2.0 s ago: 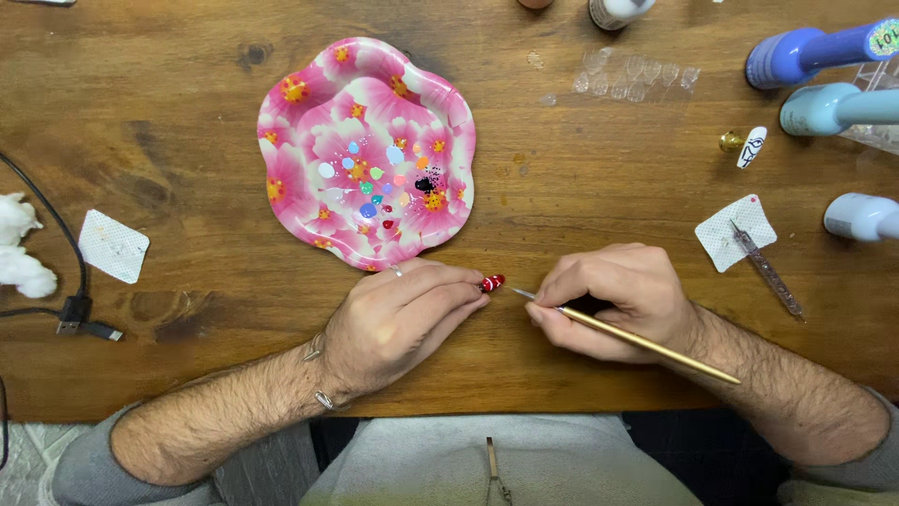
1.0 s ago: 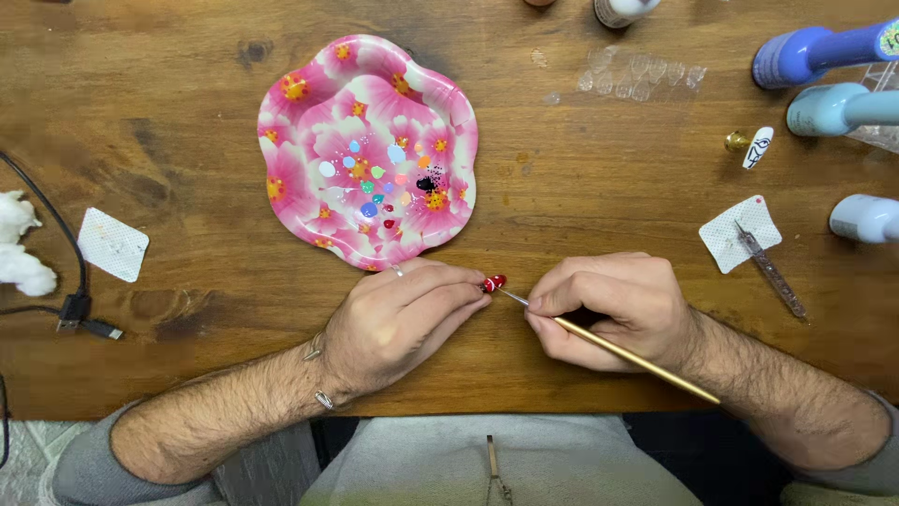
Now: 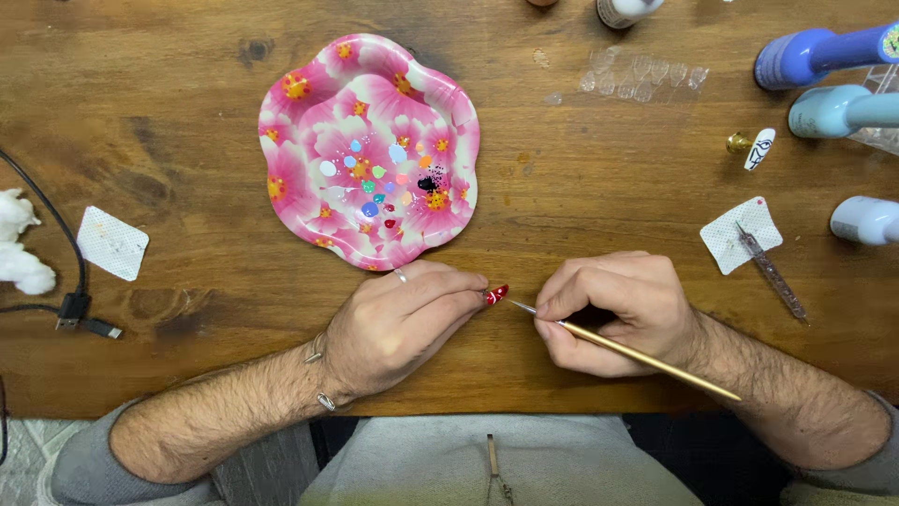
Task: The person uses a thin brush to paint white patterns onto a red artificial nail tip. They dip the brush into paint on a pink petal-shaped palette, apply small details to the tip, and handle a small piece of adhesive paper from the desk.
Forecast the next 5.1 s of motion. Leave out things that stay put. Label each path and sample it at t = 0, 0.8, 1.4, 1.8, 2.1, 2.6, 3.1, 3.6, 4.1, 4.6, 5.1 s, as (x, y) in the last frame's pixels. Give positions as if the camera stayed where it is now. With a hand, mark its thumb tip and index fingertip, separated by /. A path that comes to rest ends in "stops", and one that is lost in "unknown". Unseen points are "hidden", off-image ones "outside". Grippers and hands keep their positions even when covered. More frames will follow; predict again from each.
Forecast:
thin gold nail art brush: (625, 350) (621, 351) (620, 348) (631, 310) (599, 270) (464, 207) (440, 211) stops
red artificial nail tip on a small stand: (496, 295) (497, 296) (497, 295) (492, 301) (402, 286) (231, 218) (244, 213) (247, 212) (251, 211) stops
left hand: (476, 300)/(482, 302) (476, 301)/(482, 302) (475, 302)/(481, 302) (474, 305)/(477, 305) (381, 303)/(384, 291) (219, 235)/(214, 223) (230, 235)/(232, 217) (234, 236)/(234, 218) (237, 235)/(238, 217) stops
right hand: (533, 316)/(545, 325) (531, 322)/(542, 330) (529, 320)/(542, 330) (545, 284)/(557, 287) (617, 260)/(533, 220) (443, 201)/(439, 189) (410, 209)/(418, 205) (410, 210)/(417, 203) (411, 207)/(413, 202) stops

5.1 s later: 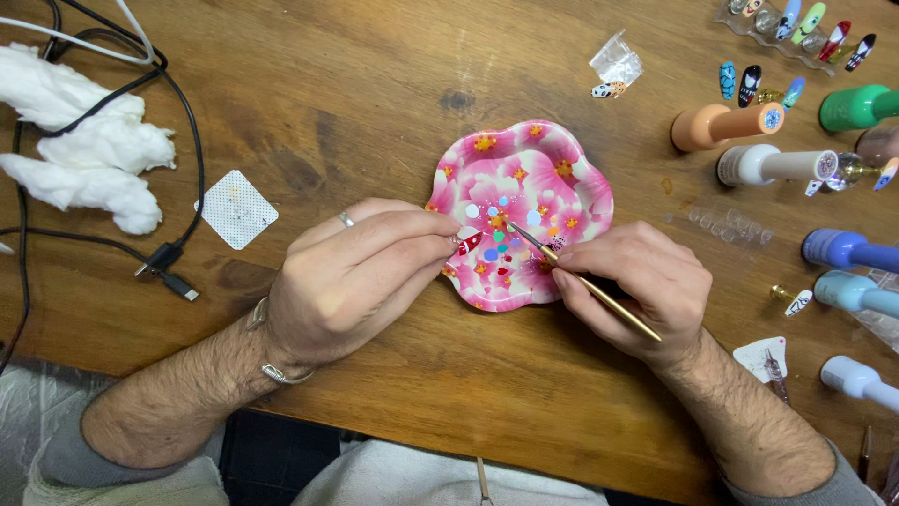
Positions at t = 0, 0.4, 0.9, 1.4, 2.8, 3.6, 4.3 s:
thin gold nail art brush: (583, 281) (616, 269) (676, 311) (704, 418) (686, 424) stops
red artificial nail tip on a small stand: (469, 243) (469, 241) (508, 294) (579, 371) stops
left hand: (449, 259)/(452, 245) (448, 256)/(452, 241) (493, 312)/(498, 295) (567, 371)/(582, 364) stops
right hand: (558, 268)/(562, 265) (593, 259)/(596, 252) (659, 309)/(646, 284) (660, 409)/(675, 399) (607, 392)/(612, 400) stops

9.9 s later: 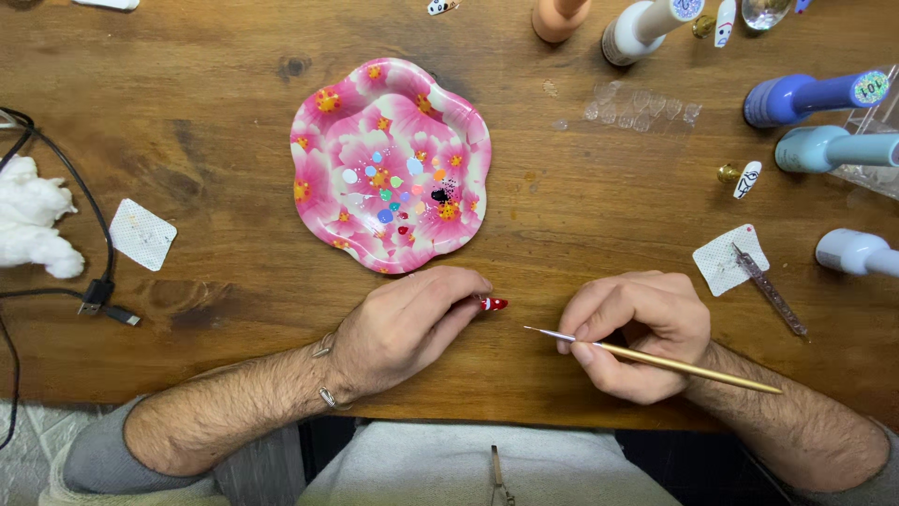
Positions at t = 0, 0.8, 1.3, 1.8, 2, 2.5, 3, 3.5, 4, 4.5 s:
thin gold nail art brush: (655, 360) (619, 353) (607, 347) (603, 347) (606, 346) (604, 346) (605, 346) (604, 344) (603, 345) (627, 356)
right hand: (566, 342)/(578, 348) (540, 328)/(552, 332) (528, 318)/(540, 323) (525, 321)/(537, 324) (527, 319)/(539, 322) (526, 319)/(538, 323) (525, 320)/(537, 323) (526, 318)/(536, 321) (524, 319)/(535, 322) (554, 329)/(566, 333)

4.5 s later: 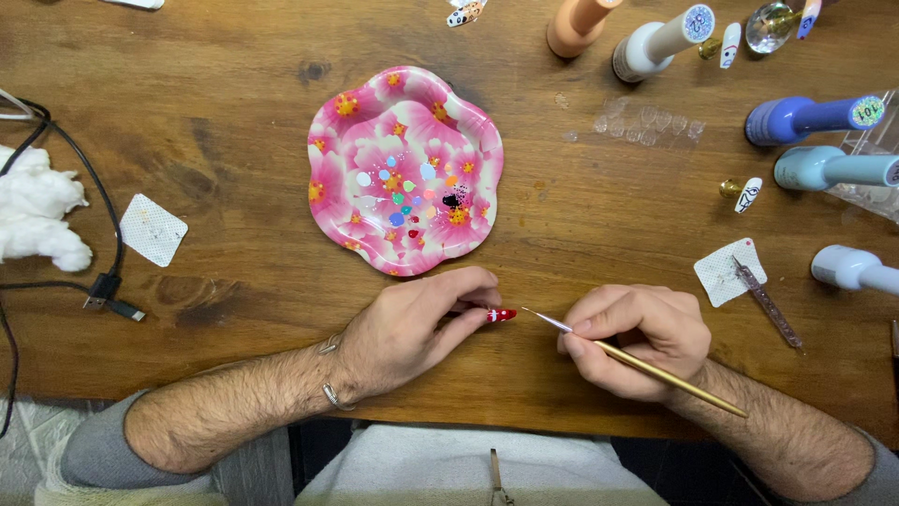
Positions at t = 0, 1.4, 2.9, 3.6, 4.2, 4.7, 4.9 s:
thin gold nail art brush: (635, 361) (816, 452) (862, 402) outside (843, 396) (840, 360) (827, 365)
red artificial nail tip on a small stand: (501, 315) (658, 383) (670, 414) stops
small white paper wipe with a pink dot: (730, 271) (730, 271) (670, 238) (666, 213) (803, 113) (831, 144) (841, 147)
glittery clear dotting tool: (768, 304) (768, 304) (801, 329) outside stops
left hand: (486, 313)/(497, 282) (617, 329)/(639, 298) (648, 238)/(651, 251) (651, 213)/(657, 208) (776, 164)/(770, 74) (810, 195)/(804, 85) (806, 206)/(802, 82)
right hand: (563, 334)/(575, 338) (817, 424)/(814, 401) (810, 362)/(826, 375) outside (855, 402)/(842, 338) (838, 358)/(852, 314) (813, 349)/(832, 313)

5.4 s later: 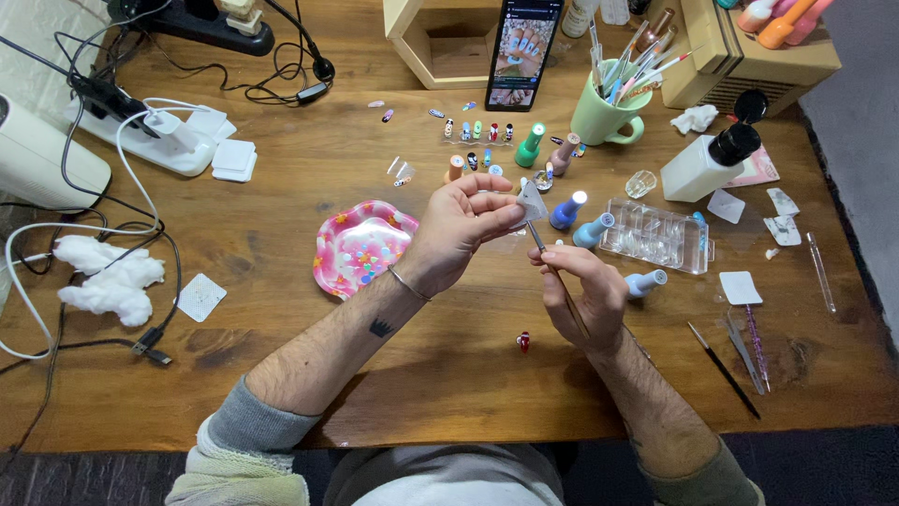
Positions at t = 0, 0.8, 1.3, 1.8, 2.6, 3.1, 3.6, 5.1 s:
small white paper wipe with a pink dot: (532, 201) (529, 187) (538, 194) (531, 202) (529, 190) (531, 197) (527, 198) (522, 184)
right hand: (543, 268)/(542, 253) (561, 271)/(561, 251) (550, 268)/(553, 248) (539, 271)/(542, 251) (561, 274)/(563, 248) (537, 271)/(541, 246) (535, 273)/(534, 251) (546, 271)/(551, 246)

